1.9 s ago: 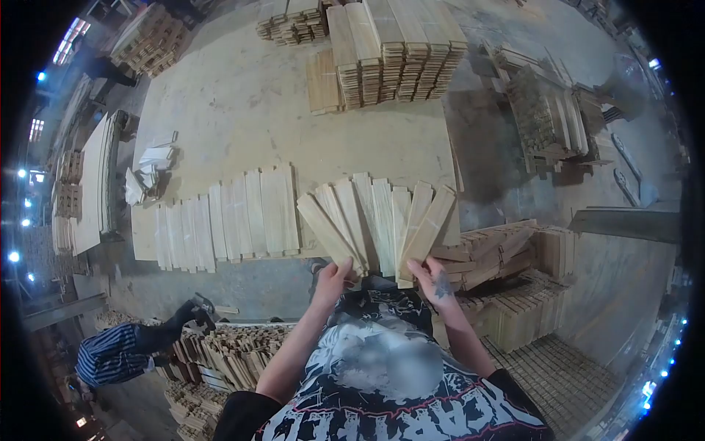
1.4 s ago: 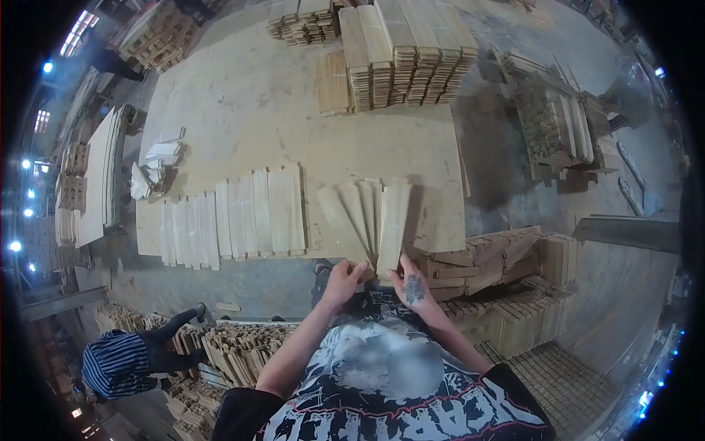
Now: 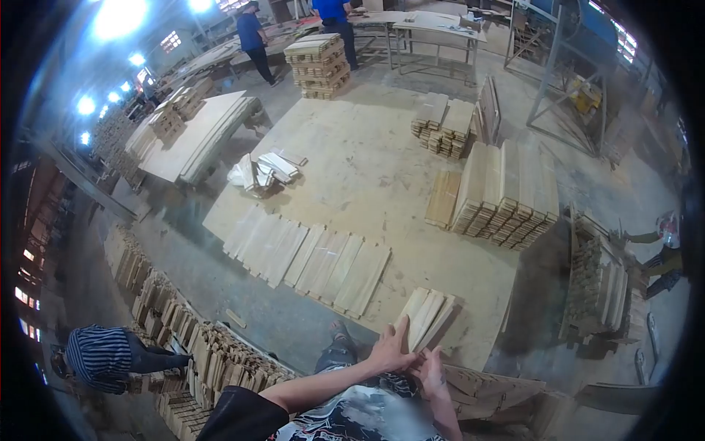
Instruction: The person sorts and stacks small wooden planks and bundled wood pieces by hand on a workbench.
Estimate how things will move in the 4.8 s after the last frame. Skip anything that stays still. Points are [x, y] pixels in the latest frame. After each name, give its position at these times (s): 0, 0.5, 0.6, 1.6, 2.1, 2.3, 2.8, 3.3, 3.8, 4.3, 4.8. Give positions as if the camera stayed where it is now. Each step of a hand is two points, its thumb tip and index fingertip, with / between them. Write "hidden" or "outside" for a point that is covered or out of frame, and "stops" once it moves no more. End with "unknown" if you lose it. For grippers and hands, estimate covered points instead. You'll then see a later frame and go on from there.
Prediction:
bundle of light wooden planks: [423, 322] [416, 316] [416, 315] [184, 267] [152, 220] [149, 203] [156, 173] [189, 147] [217, 120] [244, 57] [302, 31]
left hand: [415, 356]/[402, 316] [412, 341]/[407, 316] [412, 339]/[407, 314] [183, 303]/[178, 266] [131, 245]/[152, 233] [130, 226]/[148, 214] [141, 180]/[158, 177] [174, 161]/[188, 142] [202, 128]/[222, 110] [238, 68]/[251, 51] [300, 32]/[314, 22]
right hand: [441, 345]/[413, 346] [429, 333]/[414, 328] [429, 331]/[413, 325] [176, 275]/[189, 262] [138, 239]/[148, 211] [134, 222]/[143, 195] [141, 183]/[154, 170] [182, 148]/[197, 149] [214, 120]/[230, 123] [234, 59]/[256, 51] [291, 36]/[309, 30]

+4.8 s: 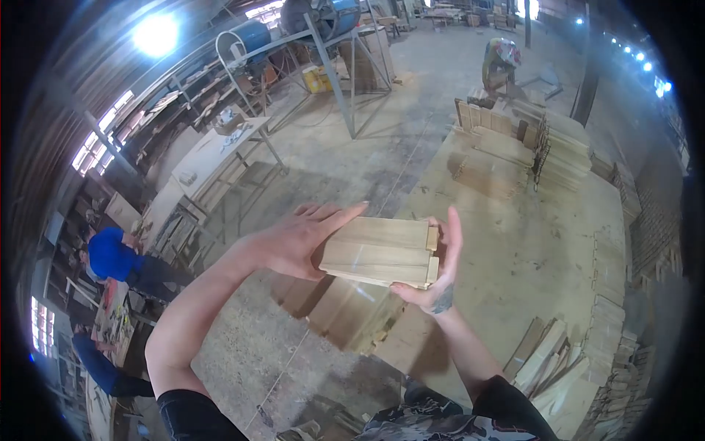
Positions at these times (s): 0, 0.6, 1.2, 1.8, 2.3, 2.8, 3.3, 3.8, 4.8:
bundle of light wooden planks: [380, 251] [371, 248] [365, 261] stops
left hand: [322, 273]/[365, 204] [321, 241]/[367, 195] [327, 391]/[315, 370] outside [600, 431]/[599, 426] [637, 382]/[637, 377] [638, 320]/[636, 316] [617, 292]/[608, 297] [628, 286]/[623, 292]
right hand: [392, 287]/[455, 209] [364, 285]/[427, 226] [475, 397]/[511, 369] outside unknown

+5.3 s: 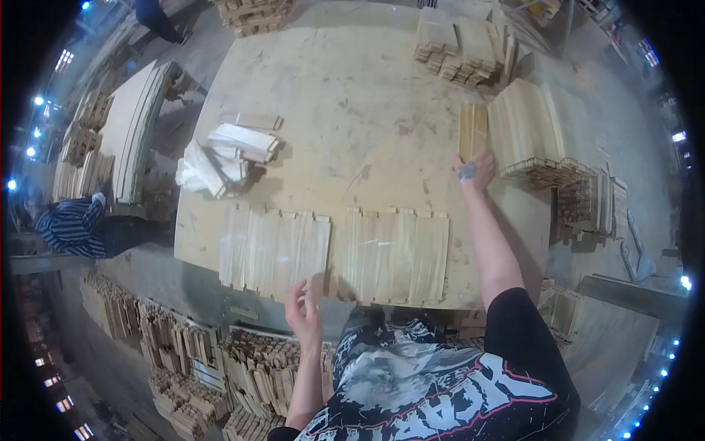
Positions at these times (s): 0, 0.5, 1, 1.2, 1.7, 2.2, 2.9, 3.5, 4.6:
small stack of tan planks: [473, 135] [480, 215] [487, 255] [490, 259] [491, 259] [492, 260] [488, 257] [506, 257] [506, 257]
narrow light wooden plank: hidden hidden hidden hidden hidden [488, 250] [476, 257] [475, 268] [349, 253]
left hand: [308, 293]/[304, 283] [316, 281]/[317, 275] [366, 294]/[366, 287] [385, 306]/[385, 299] [402, 311]/[403, 305] [399, 299]/[402, 294] [345, 287]/[345, 281] [407, 306]/[405, 299] [350, 280]/[345, 271]
right hand: [456, 157]/[485, 146] [467, 247]/[493, 228] [484, 286]/[506, 272] [500, 287]/[517, 278] [481, 282]/[502, 269] [484, 280]/[499, 267] [503, 282]/[516, 272] [470, 294]/[478, 274] [374, 273]/[373, 247]

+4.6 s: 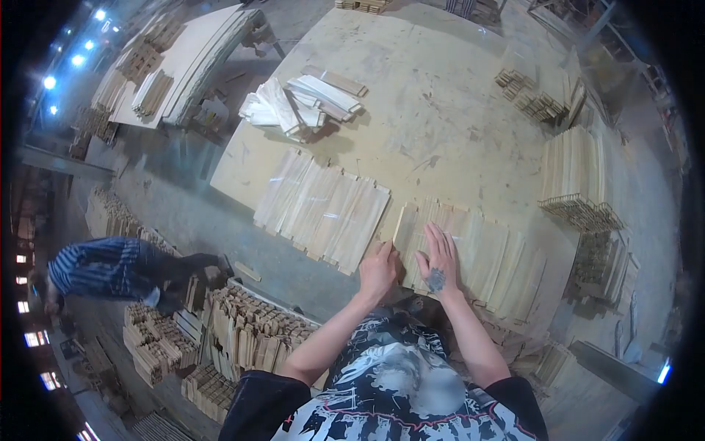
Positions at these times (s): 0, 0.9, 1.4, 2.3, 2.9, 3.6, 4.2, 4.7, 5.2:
bundle of pale chalk-marked planks: [322, 212] [331, 212] [328, 211] [326, 224] [323, 226] [327, 225] [325, 224] [319, 225] [206, 193]
left hand: [394, 254]/[392, 244] [272, 204]/[265, 193] [267, 205]/[262, 194] [261, 235]/[255, 209] [273, 232]/[280, 234] [294, 250]/[297, 245] [316, 270]/[290, 227] [306, 276]/[283, 228] [179, 245]/[176, 194]
right hand: [420, 254]/[427, 227] [361, 261]/[388, 237] [372, 255]/[391, 246] [366, 283]/[373, 279] [336, 270]/[339, 278] [305, 261]/[319, 263] [341, 253]/[317, 254] [326, 242]/[306, 246] [172, 202]/[186, 178]

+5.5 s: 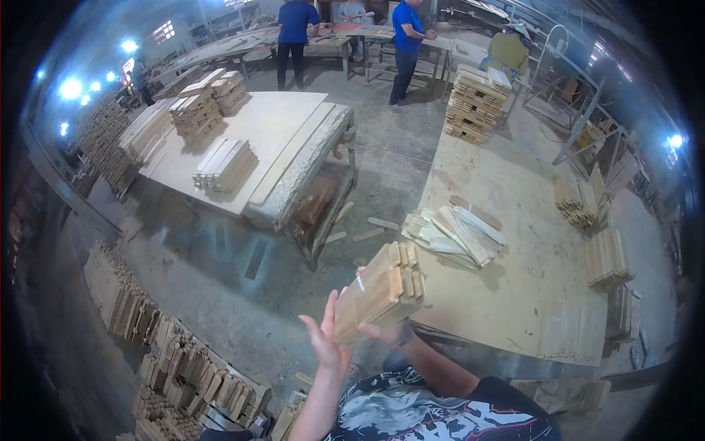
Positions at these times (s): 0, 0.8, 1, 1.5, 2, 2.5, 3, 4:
bundle of pale chalk-marked planks: [378, 292] [405, 167] [436, 162] [438, 79] [466, 71] [458, 66] [437, 120] [462, 147]
left hand: [299, 317]/[337, 293] [389, 189]/[394, 161] [410, 172]/[429, 156] [411, 83]/[443, 76] [453, 66]/[476, 65] [437, 71]/[462, 70] [416, 110]/[435, 122] [453, 136]/[459, 134]
right hand: [356, 328]/[372, 272] [384, 173]/[405, 164] [416, 154]/[437, 161] [434, 75]/[476, 87] [460, 77]/[482, 77] [460, 60]/[477, 64] [447, 118]/[448, 132] [468, 159]/[458, 158]

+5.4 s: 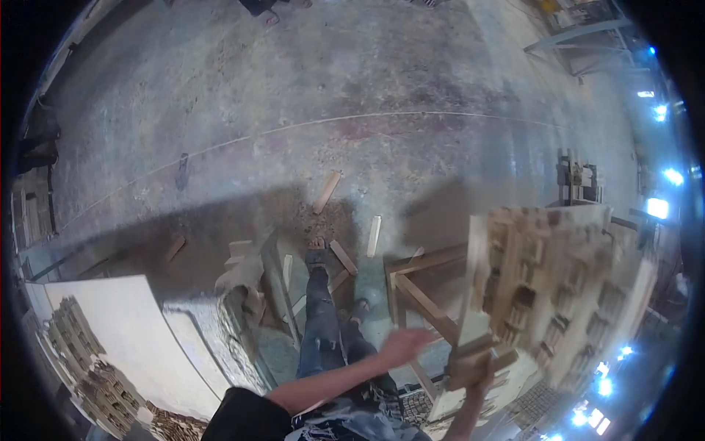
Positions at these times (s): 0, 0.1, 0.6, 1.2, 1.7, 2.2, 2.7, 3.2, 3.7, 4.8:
bundle of pale chalk-marked planks: [477, 364] [477, 353] hidden hidden [480, 356] [495, 411] [501, 420] [482, 422] outside [614, 340]
single tan wooden plank: [327, 192] [327, 192] [328, 184] [340, 211] [312, 252] [499, 412] hidden hidden hidden hidden
left hand: [425, 342]/[429, 335] [369, 276]/[372, 277] [329, 205]/[321, 201] [332, 229]/[327, 223] [327, 273]/[316, 265] [478, 436]/[490, 431] [480, 438]/[494, 436] [479, 434]/[480, 413] outside [607, 395]/[597, 369]
right hand: [492, 361]/[484, 352] [497, 359]/[486, 348] [455, 343]/[450, 346] [453, 333]/[450, 336] [491, 371]/[486, 349] [488, 418]/[484, 408] [495, 418]/[487, 411] [488, 422]/[481, 410] outside/[506, 434] [630, 306]/[627, 285]

